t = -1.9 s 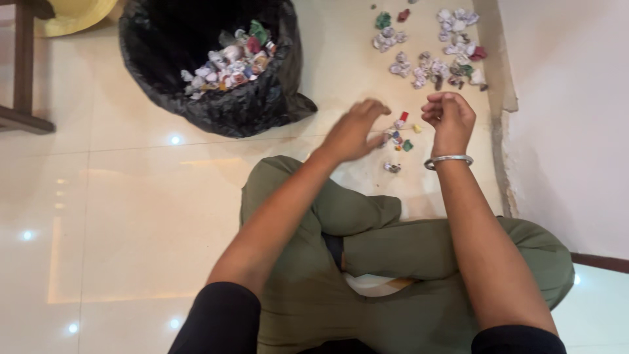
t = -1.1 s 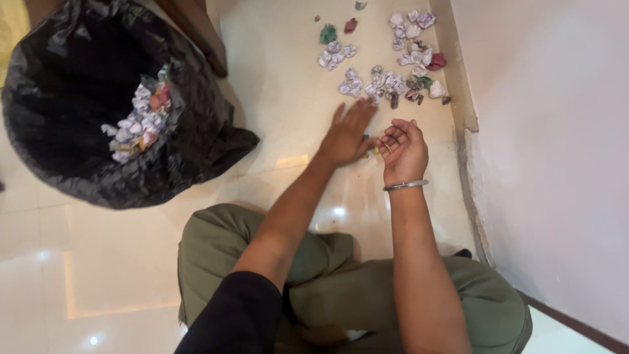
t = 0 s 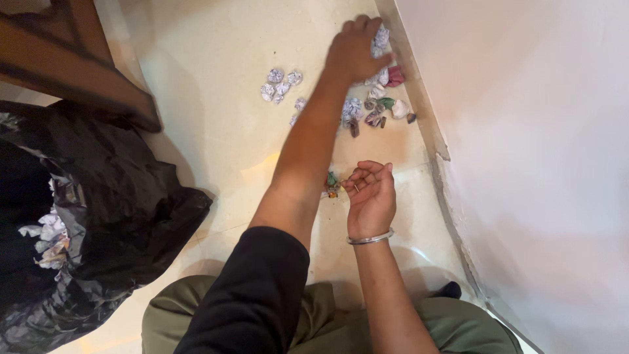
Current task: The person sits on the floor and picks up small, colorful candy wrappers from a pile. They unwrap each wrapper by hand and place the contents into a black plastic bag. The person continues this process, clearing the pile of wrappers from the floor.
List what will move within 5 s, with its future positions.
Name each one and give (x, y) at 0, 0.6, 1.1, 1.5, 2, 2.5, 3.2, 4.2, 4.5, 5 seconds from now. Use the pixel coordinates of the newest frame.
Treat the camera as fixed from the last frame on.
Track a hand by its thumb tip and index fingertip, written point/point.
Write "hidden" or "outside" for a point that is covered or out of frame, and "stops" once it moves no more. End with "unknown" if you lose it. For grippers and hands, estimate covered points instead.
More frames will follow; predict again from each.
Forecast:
pile of crumpled paper wrappers: (369, 93) (366, 125) (372, 126) (338, 133) (353, 146) (331, 139) (304, 155) stops
handful of white and dark wrappers: hidden hidden hidden hidden hidden hidden (341, 191) (306, 195) (263, 204) outside
left hand: (389, 57)/(377, 17) (369, 83)/(355, 54) (367, 111)/(341, 100) (407, 142)/(402, 110) (373, 92)/(349, 59) (383, 150)/(378, 128) (287, 229)/(268, 193) (300, 221)/(294, 191) (254, 231)/(239, 202) outside
right hand: (391, 166)/(363, 166) (390, 165)/(364, 167) (391, 164)/(366, 165) (401, 172)/(380, 172) (398, 171)/(378, 171) (395, 173)/(375, 172) (358, 173)/(378, 173) (317, 189)/(315, 185) (278, 197)/(276, 195) outside

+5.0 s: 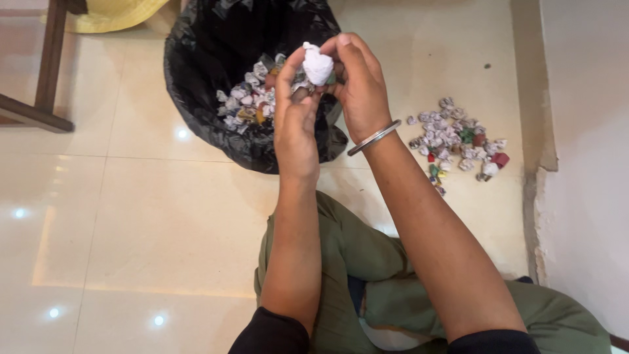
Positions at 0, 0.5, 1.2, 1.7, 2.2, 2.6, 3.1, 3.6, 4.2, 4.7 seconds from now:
handful of white and dark wrappers: (316, 69) (305, 105) hidden hidden hidden hidden hidden hidden hidden hidden
crumpled white paper ball: hidden hidden hidden hidden (456, 172) (443, 158) hidden hidden hidden hidden
crumpled white paper ball: hidden hidden hidden hidden hidden hidden hidden (433, 142) (367, 60) (249, 81)
left hand: (306, 100)/(300, 51) (274, 96)/(268, 48) (436, 188)/(453, 179) (427, 124)/(437, 105) (351, 94)/(354, 73) (445, 166)/(462, 145) (304, 80)/(299, 48) (439, 150)/(447, 130) (375, 84)/(374, 72) (417, 125)/(421, 108)
right hand: (347, 40)/(326, 53) (405, 41)/(351, 47) (517, 162)/(509, 160) (456, 177)/(462, 156) (455, 174)/(460, 167) (447, 159)/(448, 147) (441, 176)/(445, 156) (445, 165)/(454, 165) (437, 165)/(443, 154) (427, 160)/(432, 151)

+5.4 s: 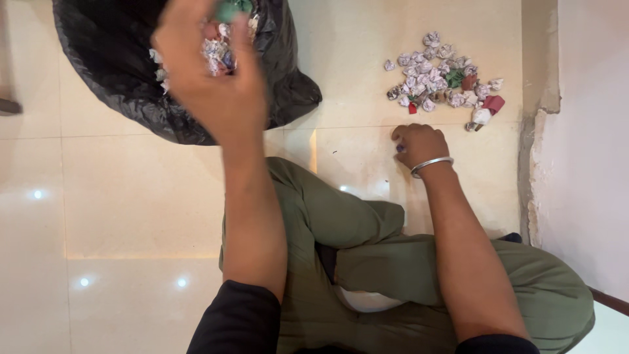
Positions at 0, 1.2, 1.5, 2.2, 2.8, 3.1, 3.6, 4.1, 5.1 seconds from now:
small bright red wrapper: (413, 108) (413, 108) (413, 108) hidden hidden (420, 123) (411, 120) (357, 108) (223, 78)
small yellow wrapper: hidden hidden (410, 127) (397, 90) (181, 65) (181, 65) hidden hidden hidden
left hand: (250, 20)/outside (224, 32)/(210, 19) (394, 108)/(406, 85) (396, 93)/(402, 79) (295, 44)/(259, 11) (396, 95)/(397, 56) (401, 113)/(399, 95) (383, 83)/(390, 78) (394, 89)/(400, 77)
right hand: (399, 157)/(399, 142) (416, 149)/(418, 140) (406, 136)/(409, 124) (428, 106)/(417, 105) (415, 140)/(413, 121) (416, 136)/(424, 122) (406, 125)/(412, 115) (424, 99)/(426, 89) (437, 126)/(443, 115)

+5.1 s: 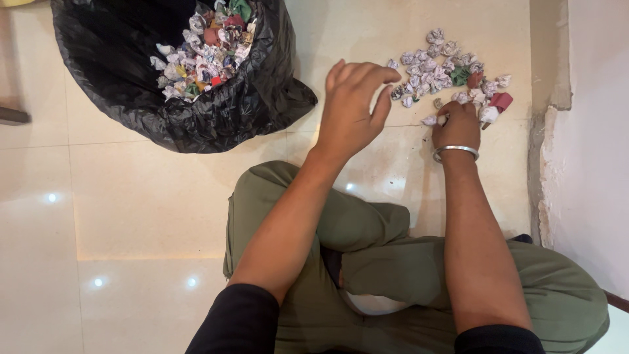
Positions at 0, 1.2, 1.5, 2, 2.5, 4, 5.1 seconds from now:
pile of crumpled paper wrappers: (442, 72) (442, 72) (442, 72) (459, 54) (433, 48) (172, 118) (172, 118)
left hand: (389, 90)/(395, 78) (240, 53)/outside (370, 76)/(375, 48) (449, 72)/(454, 42) (418, 27)/(440, 12) (122, 177)/(153, 127) (146, 192)/(160, 146)
right hand: (436, 125)/(442, 115) (440, 101)/(443, 94) (480, 95)/(518, 82) (457, 78)/(472, 58) (453, 42)/(445, 20) (336, 91)/(280, 78) (333, 126)/(291, 121)

